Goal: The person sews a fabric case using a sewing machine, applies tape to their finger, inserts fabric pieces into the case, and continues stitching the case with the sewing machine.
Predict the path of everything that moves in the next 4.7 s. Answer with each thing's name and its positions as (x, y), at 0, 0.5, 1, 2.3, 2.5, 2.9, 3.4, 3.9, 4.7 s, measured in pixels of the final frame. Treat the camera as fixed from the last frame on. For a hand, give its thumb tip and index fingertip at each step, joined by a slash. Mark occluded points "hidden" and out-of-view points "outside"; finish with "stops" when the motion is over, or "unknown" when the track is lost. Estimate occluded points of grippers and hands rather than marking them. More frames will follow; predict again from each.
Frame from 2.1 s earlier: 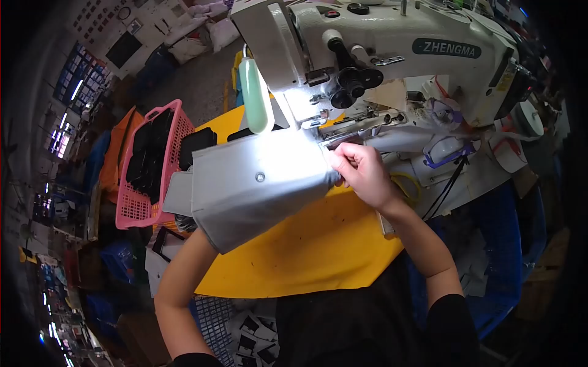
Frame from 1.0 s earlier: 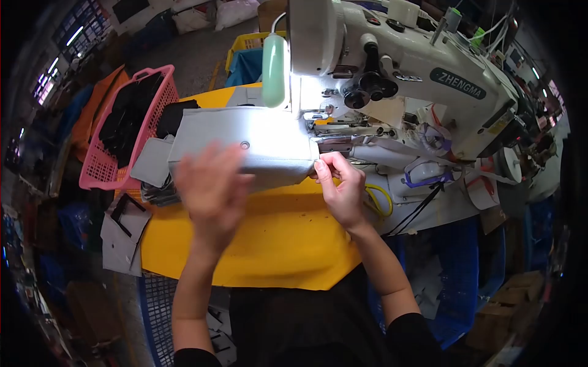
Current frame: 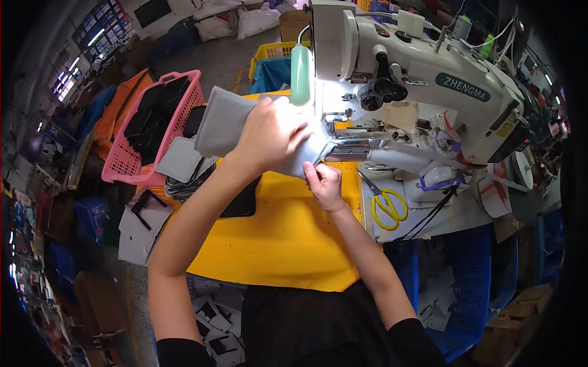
gray fabric case: (257, 133) (267, 168) (272, 154) (262, 148) (257, 154) (249, 164) (249, 167) (241, 165) (235, 159)
purple and white electric cutter: (441, 176) (441, 176) (441, 176) (441, 176) (441, 176) (441, 176) (382, 188) (379, 191) (431, 179)
left hand: (306, 133)/(304, 124) (305, 130)/(298, 127) (284, 114)/(285, 105) (285, 159)/(303, 154) (281, 160)/(299, 153) (261, 155)/(282, 138) (260, 164)/(270, 135) (251, 154)/(272, 135) (261, 163)/(282, 160)
right hand: (304, 165)/(309, 175) (329, 159)/(329, 175) (431, 164)/(429, 175) (536, 127)/(534, 118) (539, 123)/(539, 115) (467, 147)/(471, 137) (375, 183)/(381, 170) (377, 185)/(383, 173) (438, 148)/(444, 137)

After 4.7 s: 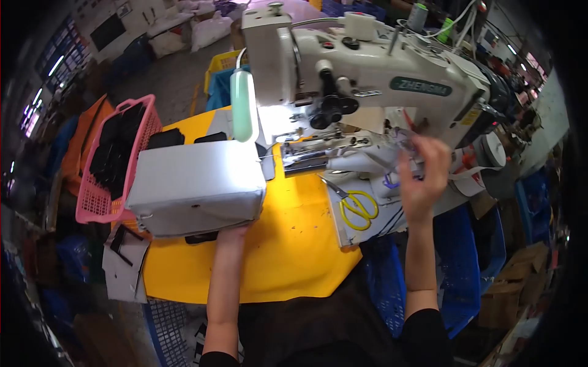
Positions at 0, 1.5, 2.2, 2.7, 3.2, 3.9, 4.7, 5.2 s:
gray fabric case: (198, 186) (217, 164) (222, 154) (222, 157) (216, 144) (214, 101) (239, 220) (286, 281)
left hand: (223, 186)/(243, 179) (231, 165)/(249, 154) (246, 161)/(259, 156) (246, 191)/(244, 180) (216, 171)/(218, 163) (192, 94)/(196, 99) (198, 239)/(213, 227) (229, 237)/(238, 243)
right hand: (398, 151)/(404, 140) (494, 119)/(498, 109) (514, 91)/(508, 85) (496, 70)/(491, 70) (509, 106)/(501, 101) (326, 89)/(320, 89) (330, 144)/(329, 132) (311, 266)/(315, 274)

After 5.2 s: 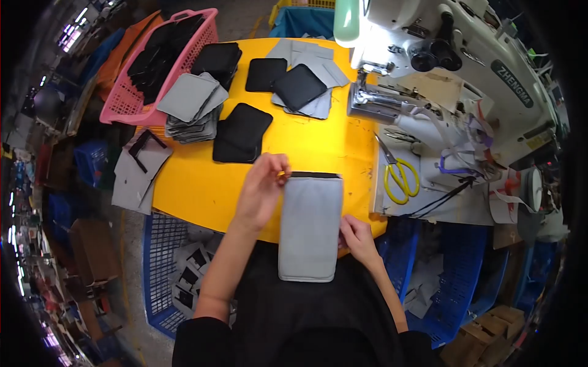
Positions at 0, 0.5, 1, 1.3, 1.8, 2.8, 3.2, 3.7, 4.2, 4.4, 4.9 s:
gray fabric case: (311, 228) (316, 215) stops
small metal thread snips: (401, 137) (401, 137) (401, 137) (395, 147) (380, 173) (368, 185) (368, 186) (388, 160) (400, 142) stops
left hand: (269, 159)/(276, 169) (283, 135)/(291, 148) (296, 140)/(302, 152) (328, 171)/(343, 159) (313, 176)/(349, 169) (327, 183)/(354, 175) (328, 185)/(353, 173) (346, 120)/(343, 110) (355, 104)/(352, 98) (357, 92)/(354, 89) (356, 89)/(354, 87)
right hand: (339, 221)/(339, 232) (333, 222)/(336, 229) (396, 148)/(399, 138) (398, 132)/(399, 123) (371, 174)/(376, 168) (365, 185)/(372, 184) (364, 185)/(371, 184) (405, 137)/(412, 131) (423, 128)/(427, 120) (424, 111)/(431, 106) (421, 117)/(426, 120)

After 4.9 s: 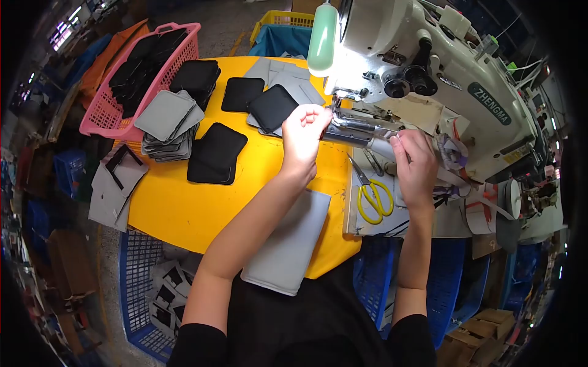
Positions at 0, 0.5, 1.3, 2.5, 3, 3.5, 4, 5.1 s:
roll of masking tape: hidden hidden hidden hidden hidden outside (375, 319) (363, 286)
left hand: (330, 113)/(327, 112) (328, 110)/(327, 111) (350, 303)/(350, 299) (336, 337)/(339, 337) (348, 329)/(340, 328) (370, 366)/(369, 365) (361, 324)/(368, 323) (348, 291)/(356, 286)
right hand: (394, 140)/(399, 143) (398, 140)/(399, 142) (425, 316)/(428, 313) outside outside outside (386, 317)/(377, 314) (355, 302)/(359, 298)

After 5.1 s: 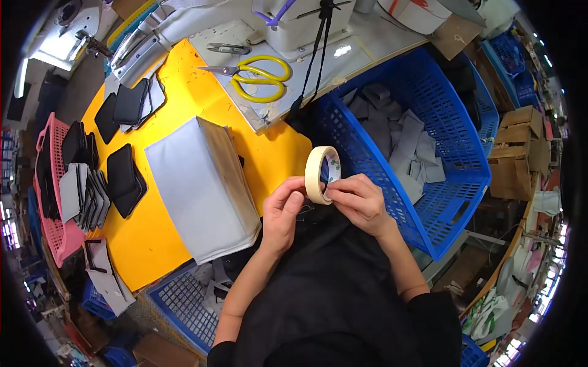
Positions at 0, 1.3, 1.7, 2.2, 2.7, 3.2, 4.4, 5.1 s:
roll of masking tape: (322, 174) (313, 194) (313, 191) (316, 195) (333, 223) (321, 236) (327, 245) (324, 245)
left hand: (304, 195)/(312, 182) (326, 214)/(322, 204) (326, 214)/(323, 202) (330, 215)/(322, 197) (314, 229)/(327, 205) (313, 228)/(344, 220) (323, 250)/(334, 245) (313, 242)/(342, 246)
right hand: (336, 199)/(331, 192) (335, 206)/(338, 190) (336, 201)/(338, 191) (340, 196)/(346, 192) (346, 231)/(349, 227) (351, 244)/(353, 238) (346, 241)/(346, 235) (346, 258)/(354, 253)

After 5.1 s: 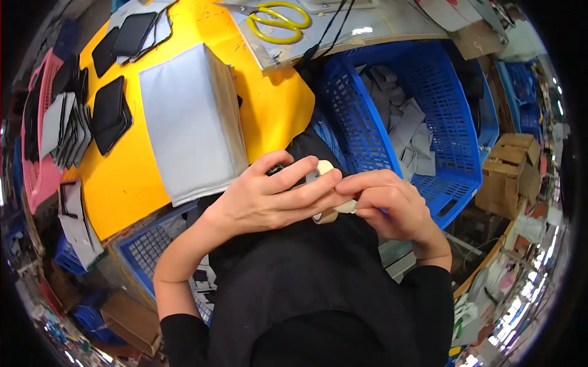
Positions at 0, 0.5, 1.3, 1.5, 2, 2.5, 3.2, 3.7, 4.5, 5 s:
roll of masking tape: (324, 193) (330, 206) (333, 217) (326, 208) (313, 187) (329, 202) (324, 191) (301, 192) (318, 158) (315, 193)
left hand: (310, 191)/(344, 199) (315, 198)/(349, 206) (298, 194)/(324, 197) (293, 191)/(321, 197) (295, 190)/(308, 189) (283, 174)/(300, 173) (298, 215)/(314, 188) (290, 189)/(302, 189) (295, 183)/(293, 183) (295, 204)/(291, 201)
right hand: (350, 210)/(360, 204) (351, 203)/(355, 198) (335, 190)/(333, 184) (332, 185)/(326, 178) (324, 206)/(327, 174) (321, 204)/(330, 197) (316, 190)/(336, 184) (296, 215)/(307, 192) (325, 185)/(328, 175) (308, 196)/(301, 184)

